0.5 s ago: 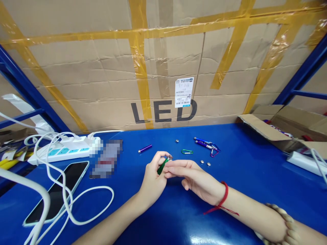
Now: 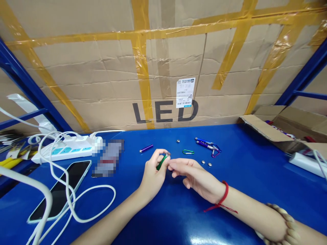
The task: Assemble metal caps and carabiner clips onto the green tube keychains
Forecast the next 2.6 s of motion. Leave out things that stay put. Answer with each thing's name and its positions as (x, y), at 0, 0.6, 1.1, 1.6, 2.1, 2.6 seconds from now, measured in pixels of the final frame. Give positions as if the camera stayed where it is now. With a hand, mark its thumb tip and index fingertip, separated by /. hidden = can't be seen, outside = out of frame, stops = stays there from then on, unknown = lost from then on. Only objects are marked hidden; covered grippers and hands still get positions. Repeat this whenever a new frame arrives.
right hand: (170, 164)/(166, 165) (170, 165)/(170, 172) (171, 164)/(169, 173) (171, 166)/(170, 172) (170, 164)/(173, 168) (172, 159)/(173, 166)

